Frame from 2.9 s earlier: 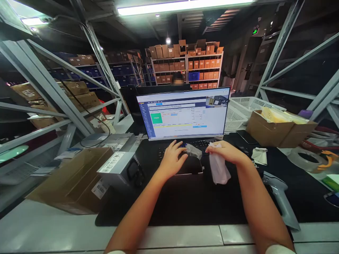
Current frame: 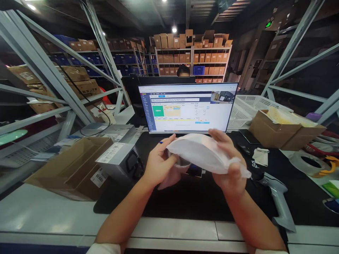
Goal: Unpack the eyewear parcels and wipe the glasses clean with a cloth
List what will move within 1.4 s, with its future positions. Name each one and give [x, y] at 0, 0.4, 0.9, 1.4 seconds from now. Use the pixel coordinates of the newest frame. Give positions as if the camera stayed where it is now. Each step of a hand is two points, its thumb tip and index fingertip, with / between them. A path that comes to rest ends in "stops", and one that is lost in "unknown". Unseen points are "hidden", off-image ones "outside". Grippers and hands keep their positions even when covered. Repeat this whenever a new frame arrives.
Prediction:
gray drawstring pouch: [174, 174] [171, 165] [168, 168] [172, 166]
glasses in white translucent sleeve: [201, 153] [192, 143] [191, 154] [203, 143]
left hand: [180, 153]/[176, 136] [166, 145]/[167, 130] [163, 148]/[170, 134] [164, 151]/[169, 139]

